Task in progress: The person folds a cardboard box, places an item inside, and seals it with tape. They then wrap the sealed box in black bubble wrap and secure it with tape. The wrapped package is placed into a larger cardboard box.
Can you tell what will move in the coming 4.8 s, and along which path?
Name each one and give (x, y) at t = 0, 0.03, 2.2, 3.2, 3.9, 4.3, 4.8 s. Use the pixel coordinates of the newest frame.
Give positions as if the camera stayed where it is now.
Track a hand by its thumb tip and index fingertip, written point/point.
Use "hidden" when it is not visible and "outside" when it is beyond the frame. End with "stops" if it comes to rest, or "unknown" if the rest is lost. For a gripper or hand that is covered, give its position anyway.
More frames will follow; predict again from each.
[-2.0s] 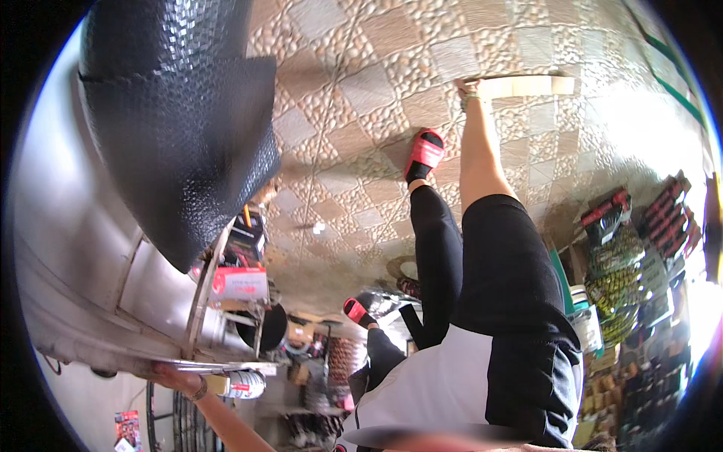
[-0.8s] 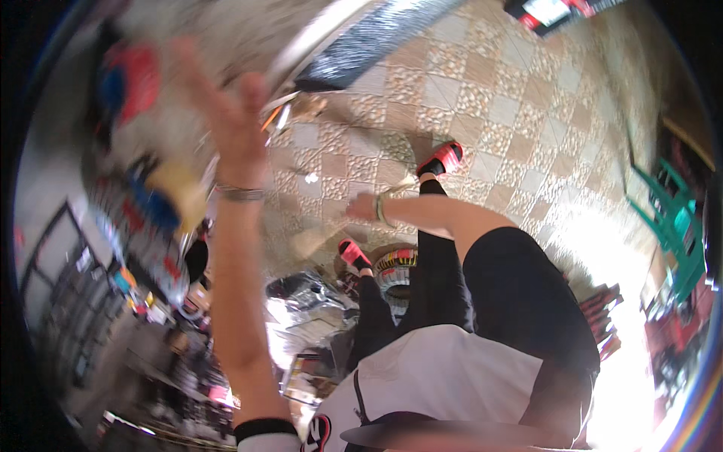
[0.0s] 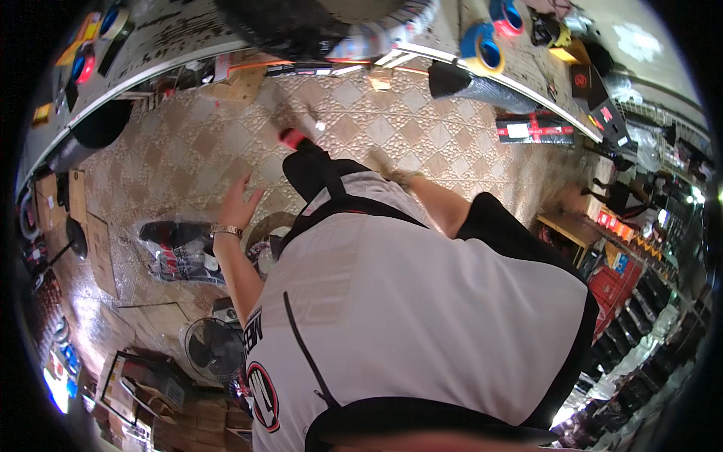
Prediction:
long cardboard strip: (381, 165) (377, 164) (55, 151) hidden hidden hidden hidden
right hand: (412, 159)/(418, 158) (398, 157)/(404, 157) (53, 195)/(50, 182) unknown

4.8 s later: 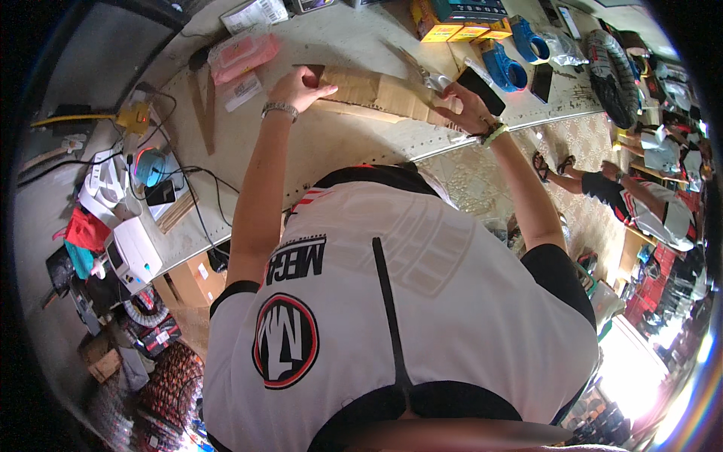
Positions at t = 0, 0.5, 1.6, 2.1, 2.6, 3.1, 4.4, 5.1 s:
long cardboard strip: (382, 93) (391, 97) (391, 92) (400, 93) (409, 95) (417, 96) (389, 16) (403, 37)
scissors with grey and red handles: (429, 77) (429, 77) (424, 76) (443, 66) (422, 180) (394, 148) (357, 72) (390, 71)
left hand: (335, 91)/(313, 84) (327, 91)/(308, 87) (330, 88)/(313, 83) (332, 88)/(315, 84) (327, 85)/(316, 81) (322, 92)/(317, 73) (279, 42)/(275, 39) (254, 36)/(259, 37)
right hand: (437, 110)/(443, 96) (416, 104)/(428, 91) (427, 84)/(434, 78) (450, 75)/(458, 58) (418, 183)/(409, 188) (388, 157)/(377, 169) (327, 72)/(342, 82) (368, 57)/(369, 74)

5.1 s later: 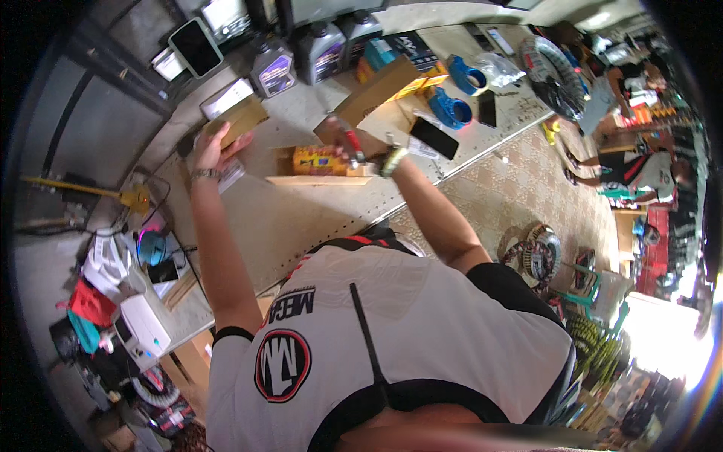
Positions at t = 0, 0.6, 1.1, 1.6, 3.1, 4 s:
short cardboard piece: (239, 119) (318, 160) (319, 169) (323, 166) (320, 168) (315, 163)
scissors with grey and red handles: (348, 140) (396, 155) stops
blue tape dispenser: (465, 76) (465, 76) (465, 76) (465, 76) (514, 74) (390, 195)
left hand: (232, 124)/(237, 124) (311, 158)/(294, 144) (314, 176)/(295, 160) (312, 174)/(298, 153) (331, 187)/(295, 155) (335, 189)/(357, 189)
right hand: (328, 131)/(332, 146) (389, 164)/(398, 154) (338, 168)/(342, 151) (355, 161)/(365, 153) (529, 73)/(524, 76) (422, 220)/(421, 189)

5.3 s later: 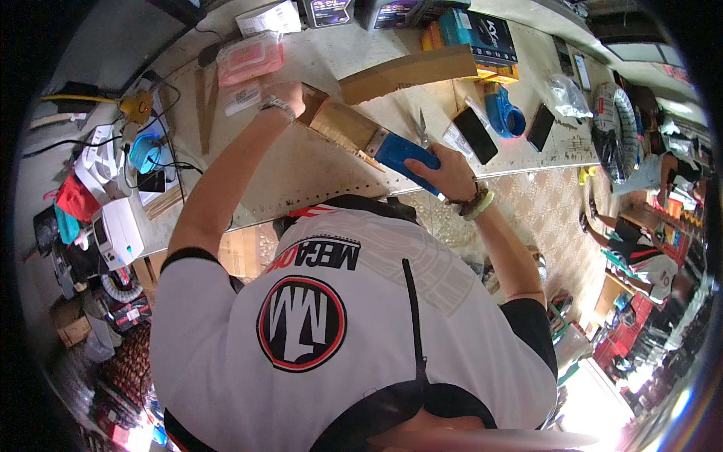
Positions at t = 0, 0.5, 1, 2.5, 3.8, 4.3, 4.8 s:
blue tape dispenser: (404, 158) (402, 157) (403, 158) hidden (445, 179) (448, 188) (452, 211)
left hand: (297, 100)/(294, 92) (337, 137)/(354, 103) (356, 127)/(359, 103) (355, 132)/(358, 105) (329, 115)/(306, 98) (351, 176)/(352, 141) (337, 158)/(357, 147)
right hand: (405, 165)/(426, 165) (405, 163)/(427, 160) (406, 166)/(424, 161) (370, 162)/(382, 154) (423, 182)/(439, 180) (430, 193)/(443, 192) (448, 214)/(456, 218)

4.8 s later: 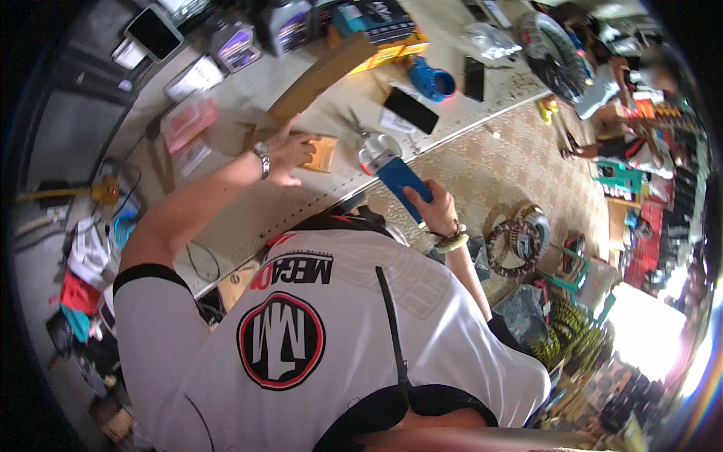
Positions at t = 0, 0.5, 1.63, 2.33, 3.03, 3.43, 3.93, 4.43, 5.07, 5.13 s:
small cardboard box with yellow item: (296, 150) (286, 143) (277, 184) (238, 182) (160, 142) (158, 139) (160, 149) (152, 139) (125, 157) (123, 159)
scissors with grey and red handles: (369, 142) (369, 142) (381, 183) (336, 199) (281, 182) (278, 177) (278, 186) (287, 196) (258, 189) (257, 188)
blue tape dispenser: (403, 184) (379, 121) (366, 98) stops
left hand: (291, 180)/(306, 164) (301, 165)/(292, 117) (257, 193)/(267, 192) (214, 200)/(228, 183) (131, 171)/(144, 143) (128, 163)/(143, 137) (139, 179)/(150, 154) (127, 185)/(133, 145) (107, 161)/(112, 114) (106, 161)/(110, 114)
right hand: (405, 190)/(418, 193) (376, 137)/(394, 126) (383, 195)/(382, 193) (348, 203)/(340, 211) (305, 213)/(301, 202) (278, 204)/(291, 200) (281, 217)/(298, 210) (297, 220)/(312, 223) (287, 225)/(279, 222) (283, 226)/(285, 223)

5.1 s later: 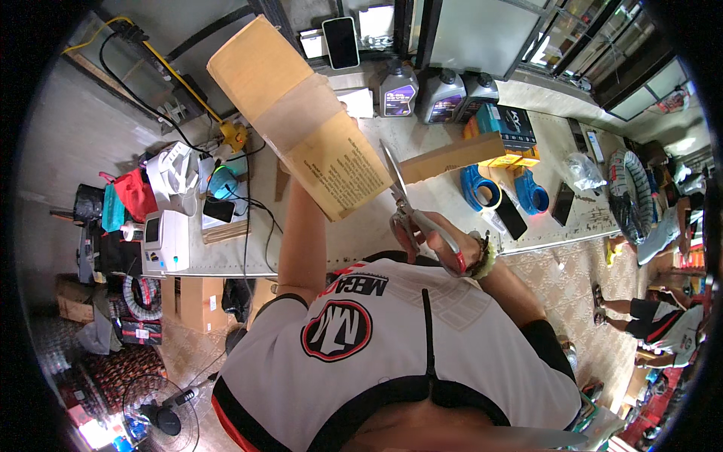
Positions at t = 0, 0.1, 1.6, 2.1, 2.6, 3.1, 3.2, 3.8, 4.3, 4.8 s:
small cardboard box with yellow item: (299, 118) (298, 118) (322, 142) (381, 105) (411, 137) (360, 111) (358, 106) (347, 112) (345, 124) (353, 126)
scissors with grey and red handles: (407, 209) (405, 208) (434, 218) (432, 176) (480, 111) (479, 222) (458, 234) (439, 220) (430, 220) (429, 217)
left hand: (282, 109)/(310, 79) (282, 108)/(310, 77) (285, 138)/(307, 116) (350, 155)/(319, 102) (333, 135)/(355, 99) (320, 100)/(335, 97) (320, 92)/(333, 90) (317, 108)/(333, 96) (313, 123)/(332, 111) (318, 124)/(331, 111)
right hand: (434, 239)/(403, 244) (426, 240)/(406, 247) (444, 222)/(461, 262) (474, 154)/(408, 189) (445, 131)/(424, 123) (503, 245)/(465, 246) (483, 256)/(453, 256) (442, 242)/(440, 246) (436, 242)/(432, 254) (426, 241)/(432, 245)

